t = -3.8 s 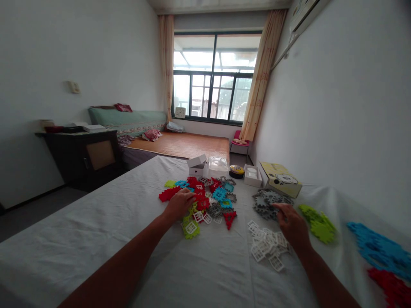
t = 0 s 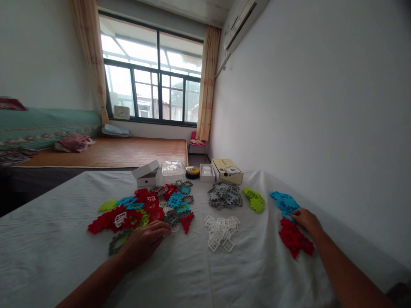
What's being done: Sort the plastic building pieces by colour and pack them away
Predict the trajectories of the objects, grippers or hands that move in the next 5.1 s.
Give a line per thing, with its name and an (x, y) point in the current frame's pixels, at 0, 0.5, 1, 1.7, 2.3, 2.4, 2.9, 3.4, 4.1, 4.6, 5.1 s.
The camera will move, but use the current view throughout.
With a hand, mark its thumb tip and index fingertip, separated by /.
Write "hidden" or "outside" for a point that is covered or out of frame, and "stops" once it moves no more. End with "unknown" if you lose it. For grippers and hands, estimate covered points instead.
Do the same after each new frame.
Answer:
blue plastic tile: (291, 212) (286, 212) (284, 201) hidden hidden hidden hidden hidden hidden hidden hidden
grey square frame tile: (172, 218) (172, 218) (172, 218) (172, 218) (173, 231) (174, 237) (162, 254) (219, 189) hidden hidden hidden
red square tile: hidden hidden hidden hidden hidden hidden hidden hidden (159, 220) (186, 213) (278, 208)
left hand: (163, 234)/(171, 236) (162, 235)/(170, 237) (162, 235)/(170, 237) (162, 235)/(168, 224) (171, 239)/(173, 239) (173, 237)/(175, 237) (160, 224)/(164, 222) (154, 221)/(158, 220) (159, 222)/(160, 220) (164, 228)/(171, 221) (160, 228)/(169, 224)
right hand: (292, 216)/(294, 217) (288, 212)/(289, 211) (286, 196)/(287, 195) (231, 233)/(226, 226) (185, 239)/(174, 235) (184, 240)/(174, 236) (169, 268)/(167, 261) (223, 184)/(223, 186) (187, 219)/(182, 217) (191, 210)/(190, 206) (277, 206)/(278, 205)

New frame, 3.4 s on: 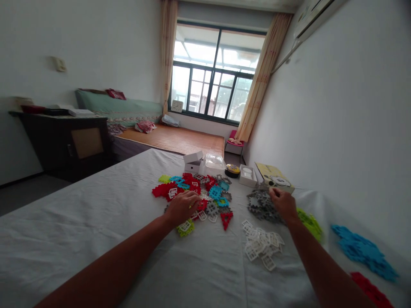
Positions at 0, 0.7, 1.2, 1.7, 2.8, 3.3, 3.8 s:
red square tile: hidden (202, 203) (228, 207) (351, 249) hidden hidden hidden
red triangle tile: (226, 220) (226, 220) (226, 220) (226, 220) (231, 215) (328, 242) hidden
red square frame tile: hidden hidden hidden hidden hidden (185, 197) (206, 205)
left hand: (199, 202)/(201, 202) (203, 205)/(203, 204) (208, 212)/(214, 208) (204, 211)/(211, 210) (181, 189)/(185, 188) (186, 196)/(188, 192) (206, 207)/(205, 207)
right hand: (270, 191)/(269, 193) (227, 212)/(223, 209) (234, 206)/(233, 201) (352, 245)/(350, 244) (238, 223)/(228, 213) (338, 257)/(329, 244) (330, 255)/(324, 248)

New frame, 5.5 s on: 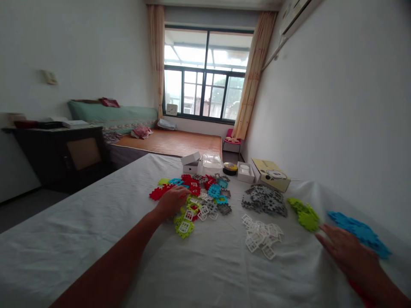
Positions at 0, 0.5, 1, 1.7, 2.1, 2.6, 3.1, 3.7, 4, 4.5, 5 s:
white window insert: (213, 215) (213, 215) (250, 221) hidden hidden hidden hidden hidden hidden hidden hidden
small grey frame tile: (224, 209) (224, 209) (224, 209) (223, 208) (249, 194) hidden hidden hidden hidden hidden hidden
small blue tile: (222, 201) (222, 201) (222, 201) (222, 201) (222, 201) (222, 201) (225, 200) (361, 231) hidden hidden hidden
blue square tile: hidden hidden (214, 194) (214, 194) (214, 194) (214, 194) (214, 194) (214, 194) (214, 194) (211, 197) (236, 193)
left hand: (188, 196)/(191, 196) (205, 211)/(207, 211) (209, 212)/(211, 212) (202, 206)/(205, 206) (201, 207)/(205, 208) (201, 209)/(204, 209) (201, 208)/(204, 208) stops
right hand: (323, 244)/(314, 235) (227, 222)/(221, 217) (242, 217)/(241, 219) (223, 215)/(226, 210) (253, 191)/(252, 192) (233, 201)/(230, 197) (230, 204)/(229, 205) (372, 228)/(371, 232) (330, 209)/(324, 207) (213, 203)/(213, 195) (239, 192)/(235, 193)

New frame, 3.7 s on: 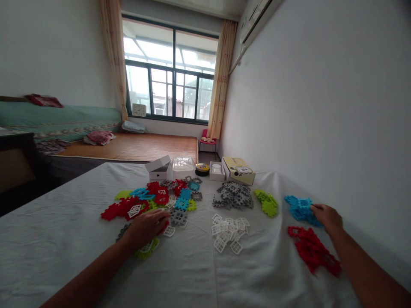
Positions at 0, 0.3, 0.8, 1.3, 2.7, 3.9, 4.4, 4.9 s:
blue square tile: (181, 204) (181, 204) (177, 206) (201, 198) hidden hidden hidden hidden
blue square tile: (186, 194) (186, 194) (186, 194) (186, 194) (186, 194) (224, 198) (293, 202) hidden
left hand: (167, 220)/(171, 218) (166, 218)/(170, 218) (164, 220)/(168, 219) (164, 220)/(168, 219) (167, 223)/(169, 224) (166, 220)/(168, 219) (168, 223)/(171, 222) (172, 233)/(172, 231)
right hand: (313, 206)/(313, 210) (284, 197)/(281, 195) (182, 211)/(182, 203) (206, 195)/(204, 197) (190, 202)/(188, 196) (226, 203)/(225, 193) (287, 196)/(291, 194) (230, 223)/(232, 222)

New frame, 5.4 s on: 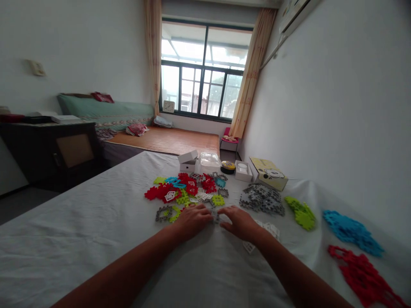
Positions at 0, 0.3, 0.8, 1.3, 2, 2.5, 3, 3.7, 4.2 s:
grey square frame tile: (215, 216) (214, 216) (254, 195) hidden hidden hidden hidden hidden hidden
grey plastic tile: hidden hidden (208, 205) (208, 205) (205, 210) (203, 214) (205, 209) (259, 192) hidden
left hand: (208, 222)/(213, 222) (206, 223)/(210, 226) (197, 208)/(204, 208) (203, 220)/(208, 216) (203, 221)/(208, 217) (203, 224)/(205, 216) (205, 218)/(207, 216) (208, 219)/(216, 221) (199, 209)/(205, 209)
right hand: (224, 225)/(218, 215) (214, 225)/(210, 218) (258, 193)/(260, 190) (240, 203)/(236, 198) (221, 218)/(216, 209) (224, 216)/(218, 209) (222, 216)/(216, 211) (264, 190)/(264, 188) (222, 218)/(217, 211)

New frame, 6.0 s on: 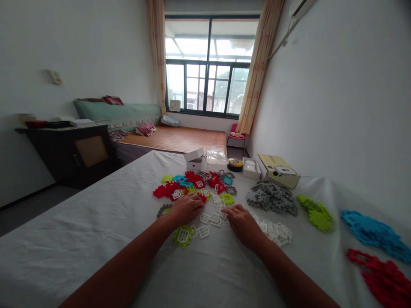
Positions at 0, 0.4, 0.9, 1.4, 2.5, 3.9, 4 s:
white window insert: (223, 213) (225, 216) (251, 216) hidden hidden hidden hidden
left hand: (202, 209)/(204, 211) (198, 201)/(201, 201) (194, 199)/(197, 198) (197, 200)/(200, 200) stops
right hand: (229, 218)/(221, 212) (226, 221)/(222, 221) (246, 211)/(243, 213) (217, 227)/(211, 222) (218, 234)/(213, 229) (210, 248)/(202, 236) (212, 247)/(207, 239)

